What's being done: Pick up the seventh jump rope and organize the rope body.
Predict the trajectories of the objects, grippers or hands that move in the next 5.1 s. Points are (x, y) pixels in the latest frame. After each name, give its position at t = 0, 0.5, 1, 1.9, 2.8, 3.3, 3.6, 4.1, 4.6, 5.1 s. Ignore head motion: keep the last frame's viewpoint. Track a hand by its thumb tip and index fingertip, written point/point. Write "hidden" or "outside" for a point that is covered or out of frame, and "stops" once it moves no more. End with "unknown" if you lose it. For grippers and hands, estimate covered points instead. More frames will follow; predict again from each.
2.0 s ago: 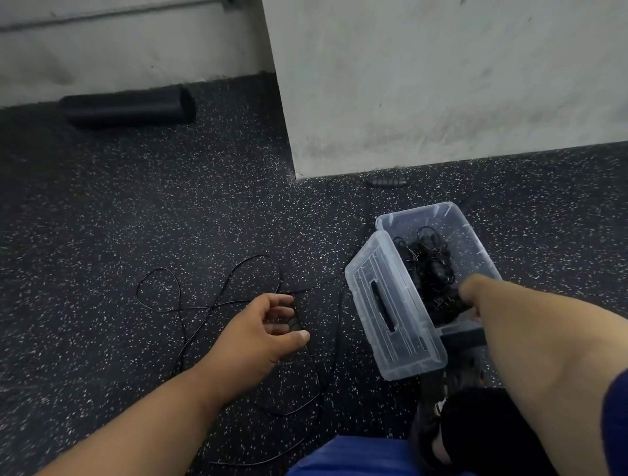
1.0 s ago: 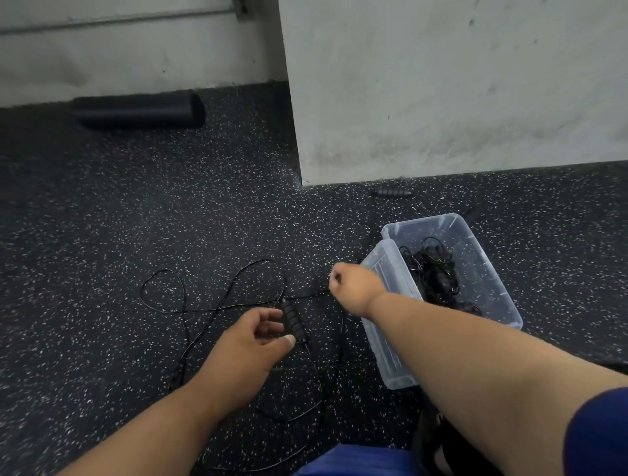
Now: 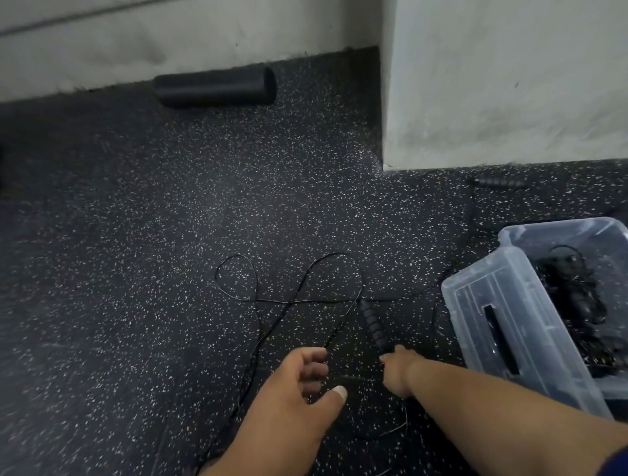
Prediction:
black jump rope with ribbed foam handles: (377, 334) (357, 314) (331, 339) outside outside outside outside outside outside outside
left hand: (342, 380)/(328, 349) (334, 378)/(318, 345) (362, 404)/(312, 328) (271, 346)/(349, 348) (438, 456)/outside (236, 302)/(328, 318) (299, 371)/(383, 349) (317, 375)/(375, 403) (257, 327)/(320, 309) outside
right hand: (393, 380)/(384, 357) (362, 328)/(351, 326) (303, 263)/(267, 251) outside (400, 228)/(377, 347) outside (411, 311)/(527, 465) (437, 343)/(338, 334) (377, 344)/(408, 457) (385, 423)/(471, 444)

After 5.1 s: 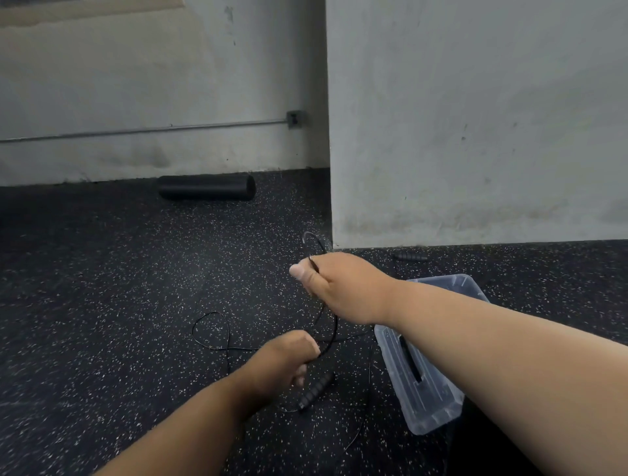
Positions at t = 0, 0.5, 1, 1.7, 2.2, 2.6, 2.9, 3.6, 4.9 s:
black jump rope with ribbed foam handles: (327, 342) (284, 312) (299, 312) (271, 321) (303, 320) (291, 318) (268, 305) (288, 322) (285, 322)
left hand: (320, 346)/(318, 358) (291, 287)/(277, 296) (289, 310)/(281, 281) (258, 251)/(279, 285) (307, 313)/(294, 289) (288, 288)/(302, 320) (214, 239)/(241, 259) (314, 329)/(319, 315) (288, 298)/(298, 274)
right hand: (292, 262)/(321, 289) (302, 264)/(318, 271) (353, 214)/(354, 240) (276, 359)/(268, 327) (289, 271)/(291, 301) (293, 255)/(277, 283) (278, 324)/(298, 366) (299, 216)/(296, 251) (290, 259)/(289, 289)

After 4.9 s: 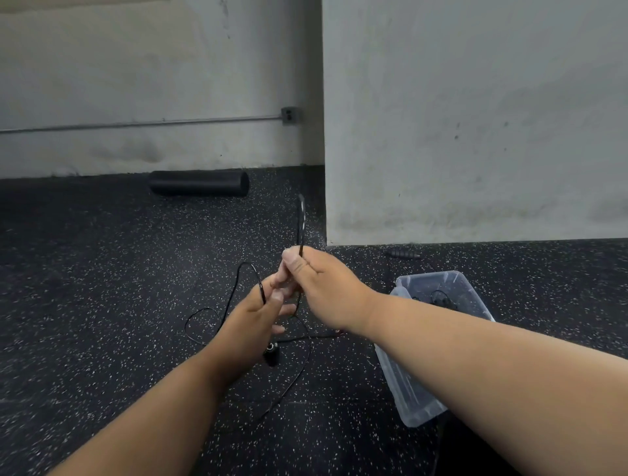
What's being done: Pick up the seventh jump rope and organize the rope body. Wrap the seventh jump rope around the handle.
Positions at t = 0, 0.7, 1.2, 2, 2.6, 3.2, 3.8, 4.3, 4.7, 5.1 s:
black jump rope with ribbed foam handles: (280, 314) (281, 323) (277, 341) (275, 359) (273, 344) (279, 358) (296, 332) (297, 335) (296, 339) (258, 284)
left hand: (283, 290)/(293, 267) (261, 262)/(279, 276) (275, 283)/(296, 281) (226, 252)/(240, 260) (190, 259)/(210, 259) (195, 270)/(214, 276) (290, 316)/(276, 295) (281, 359)/(283, 346) (301, 369)/(286, 350) (285, 282)/(283, 276)
right hand: (285, 251)/(284, 281) (296, 308)/(285, 310) (290, 253)/(286, 277) (286, 379)/(275, 366) (257, 348)/(257, 339) (264, 355)/(256, 347) (317, 326)/(315, 313) (324, 338)/(313, 318) (315, 336)/(305, 314) (277, 368)/(252, 353)

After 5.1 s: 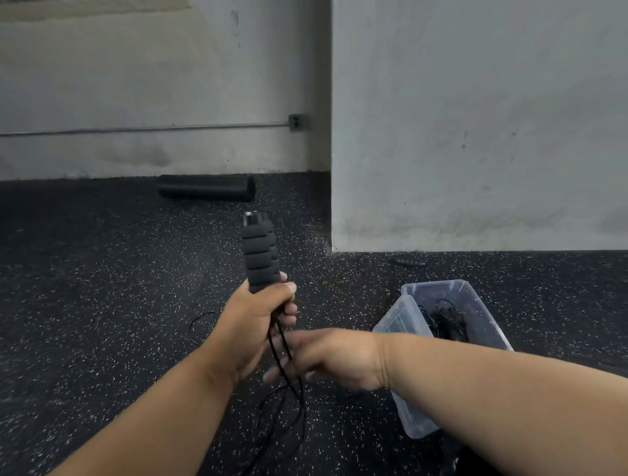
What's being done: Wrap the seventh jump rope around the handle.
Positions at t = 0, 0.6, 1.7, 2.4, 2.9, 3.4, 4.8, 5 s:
black jump rope with ribbed foam handles: (267, 290) (297, 337) (291, 315) (281, 315) (321, 323) (305, 350) (283, 302) (283, 320)
left hand: (294, 288)/(291, 281) (286, 361)/(282, 348) (293, 339)/(284, 291) (296, 339)/(269, 302) (339, 365)/(323, 301) (304, 385)/(307, 331) (309, 334)/(279, 279) (295, 354)/(279, 303)
right hand: (284, 374)/(260, 358) (320, 326)/(335, 317) (288, 339)/(324, 342) (321, 335)/(327, 338) (344, 302)/(343, 307) (319, 338)/(332, 335) (317, 333)/(320, 346) (324, 362)/(326, 364)

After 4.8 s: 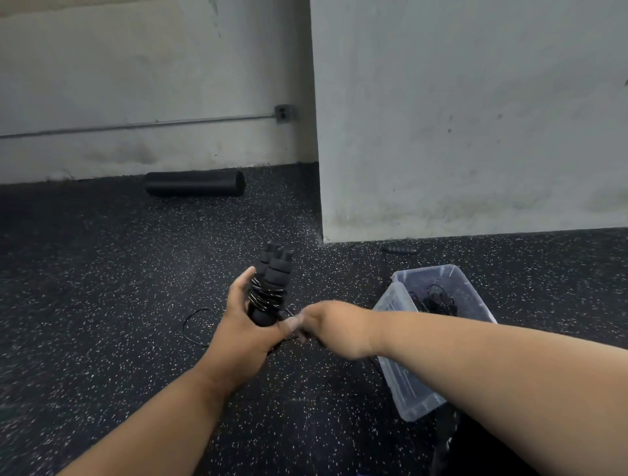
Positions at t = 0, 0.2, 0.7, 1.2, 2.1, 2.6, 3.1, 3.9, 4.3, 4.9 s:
black jump rope with ribbed foam handles: (267, 294) (269, 313) (317, 338) (264, 321) (299, 311) (275, 307) (279, 305) (275, 303) stops
left hand: (294, 326)/(261, 272) (282, 346)/(264, 296) (322, 370)/(312, 298) (285, 351)/(259, 316) (323, 354)/(300, 284) (294, 304)/(293, 299) (294, 296)/(300, 295) (286, 292)/(285, 292) (286, 287)/(283, 286) (290, 293)/(304, 288)
right hand: (302, 324)/(307, 337) (311, 352)/(312, 354) (313, 304)/(343, 298) (308, 347)/(322, 347) (304, 299)/(311, 315) (294, 313)/(299, 318) (305, 310)/(305, 294) (298, 303)/(291, 310) (286, 338)/(303, 319) (304, 278)/(303, 287)

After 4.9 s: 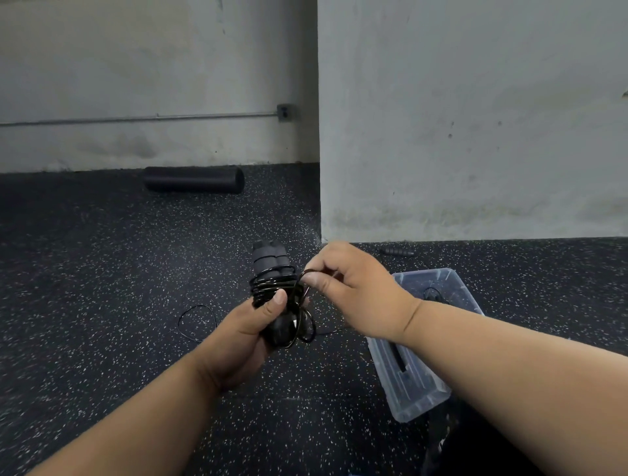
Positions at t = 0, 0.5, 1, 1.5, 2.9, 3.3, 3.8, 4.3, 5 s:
black jump rope with ribbed foam handles: (278, 296) (281, 305) (281, 304) (279, 306) (269, 296) (284, 312) (282, 311) (284, 337) (286, 341)
left hand: (292, 290)/(305, 286) (312, 319)/(309, 300) (301, 317)/(311, 303) (304, 323)/(313, 300) (296, 311)/(271, 267) (304, 317)/(279, 271) (297, 317)/(275, 264) (308, 352)/(291, 291) (316, 357)/(294, 293)
right hand: (306, 275)/(305, 284) (293, 285)/(298, 287) (304, 306)/(306, 299) (305, 298)/(304, 299) (299, 290)/(298, 292) (296, 291)/(306, 301) (298, 283)/(311, 289) (299, 323)/(308, 321) (299, 327)/(316, 332)

